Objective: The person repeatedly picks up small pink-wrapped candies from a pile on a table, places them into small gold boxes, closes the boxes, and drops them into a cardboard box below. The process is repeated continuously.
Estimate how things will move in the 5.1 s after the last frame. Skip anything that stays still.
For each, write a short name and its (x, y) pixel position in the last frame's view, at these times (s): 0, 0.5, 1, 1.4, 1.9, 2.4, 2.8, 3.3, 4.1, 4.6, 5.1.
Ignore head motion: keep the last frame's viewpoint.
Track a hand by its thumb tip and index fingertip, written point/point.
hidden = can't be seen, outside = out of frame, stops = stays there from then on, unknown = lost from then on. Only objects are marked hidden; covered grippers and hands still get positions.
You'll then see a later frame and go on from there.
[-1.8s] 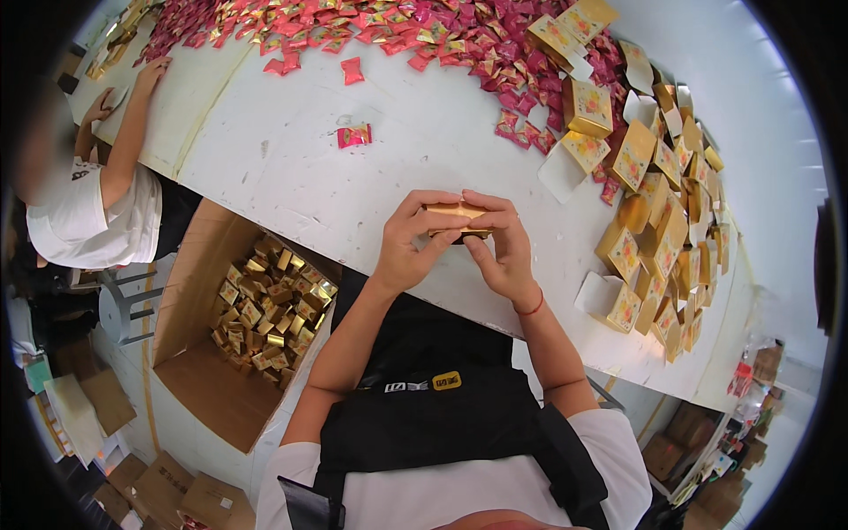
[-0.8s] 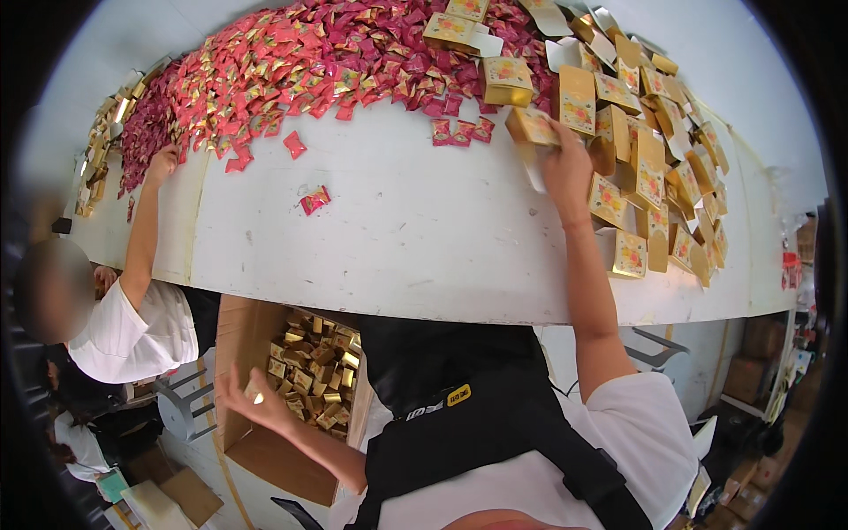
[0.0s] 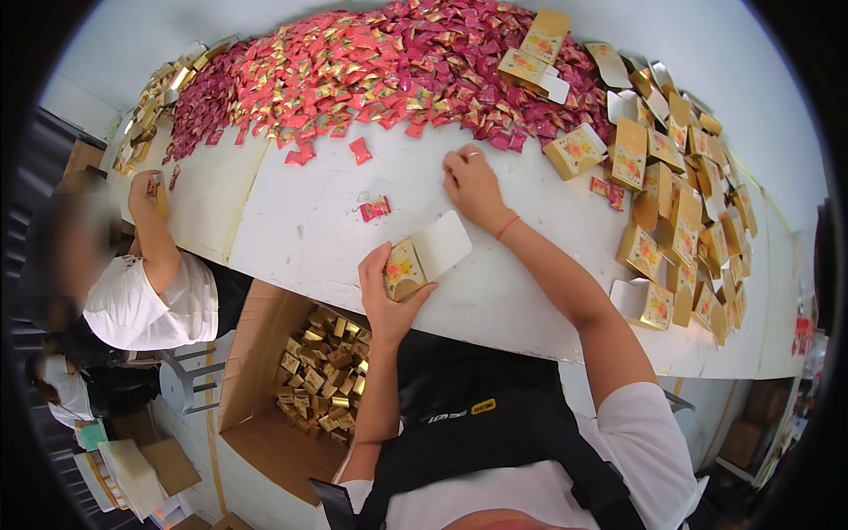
small gold candy box: (408, 268) (405, 271) (390, 275) (378, 278) (378, 269) (438, 264) (455, 259) (443, 264) (459, 286) (455, 292) (463, 285)
handful of pink-wrapped candies: hidden (418, 145) (409, 139) (436, 184) (474, 225) (541, 181) (477, 248) (445, 255) (460, 293) hidden hidden
right hand: (452, 173)/(451, 160) (414, 156)/(428, 123) (397, 163)/(407, 128) (426, 211)/(433, 150) (464, 232)/(459, 214) (516, 173)/(505, 196) (489, 189)/(473, 189) (524, 226)/(521, 208) (468, 286)/(457, 264) (474, 303)/(464, 292) (481, 300)/(477, 296)

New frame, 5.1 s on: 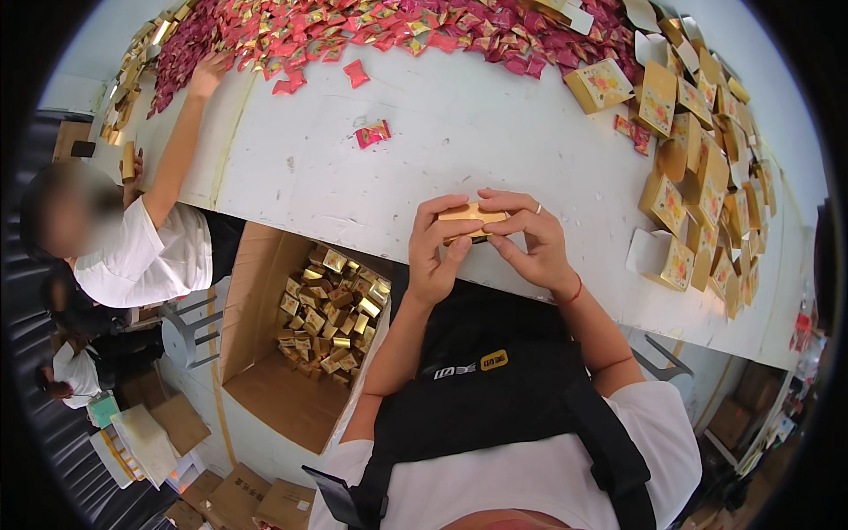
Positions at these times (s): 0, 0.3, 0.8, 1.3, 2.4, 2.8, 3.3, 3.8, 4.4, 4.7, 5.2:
small gold candy box: (473, 220) (473, 227) (486, 220) (284, 334) hidden hidden hidden hidden hidden hidden hidden
small gold candy box: (599, 85) (599, 85) (599, 85) (590, 82) (332, 144) (362, 104) (387, 87) (443, 216) (432, 211) (415, 236) (463, 215)
left hand: (468, 240)/(477, 221) (474, 249)/(481, 231) (484, 244)/(500, 227) (287, 318)/(278, 312) (346, 157)/(308, 147) (371, 114)/(341, 119) (409, 98)/(370, 103) (465, 245)/(398, 216) (462, 241)/(401, 211) (458, 244)/(395, 224) (481, 238)/(425, 197)
right hand: (492, 238)/(488, 233) (498, 246)/(491, 237) (509, 245)/(505, 228) (576, 95)/(603, 57) (360, 23)/outside (406, 76)/(385, 38) (556, 83)/(549, 57) (553, 123)/(547, 90) (554, 150)/(571, 107) (510, 176)/(514, 124) (519, 181)/(521, 155)

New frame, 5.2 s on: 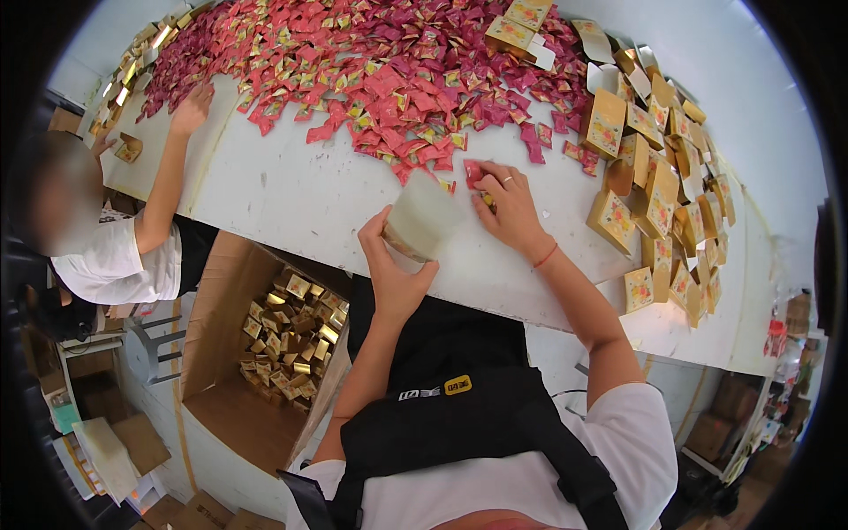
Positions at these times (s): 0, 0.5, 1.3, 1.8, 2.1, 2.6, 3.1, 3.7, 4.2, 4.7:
small gold candy box: (416, 229) (433, 234) (459, 238) (461, 235) (448, 234) (451, 237) (454, 242) (456, 238) (475, 243) (271, 334)
handful of pink-wrapped candies: (481, 185) (537, 182) (456, 243) (456, 241) (445, 236) (451, 243) hidden hidden hidden hidden
left hand: (432, 252)/(382, 212) (440, 254)/(405, 212) (484, 259)/(434, 222) (458, 234)/(420, 175) (444, 233)/(417, 183) (436, 225)/(431, 202) (438, 231)/(449, 218) (454, 252)/(457, 239) (474, 267)/(480, 251) (279, 339)/(259, 333)
right hand: (471, 202)/(473, 177) (499, 174)/(503, 158) (477, 224)/(466, 185) (471, 220)/(452, 201) (465, 220)/(447, 202) (466, 248)/(459, 209) (468, 249)/(458, 237) (466, 258)/(461, 248) (478, 261)/(476, 233) (468, 396)/(446, 390)

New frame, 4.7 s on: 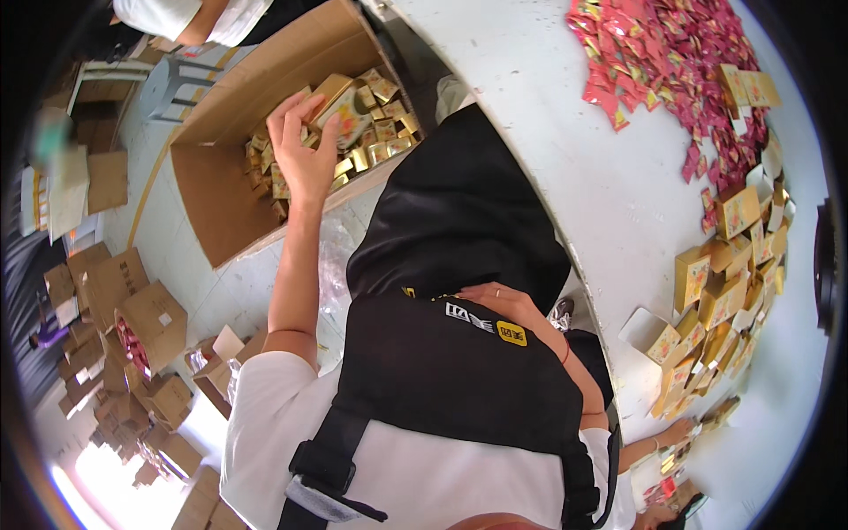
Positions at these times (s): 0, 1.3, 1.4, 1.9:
black smartphone: hidden (486, 262) (483, 237) (481, 232)
left hand: (340, 117)/(325, 96) (449, 239)/(448, 233) (447, 236)/(446, 231) (455, 203)/(468, 214)
right hand: (482, 311)/(466, 290) (492, 272)/(495, 264) (499, 271)/(504, 263) (496, 215)/(498, 190)

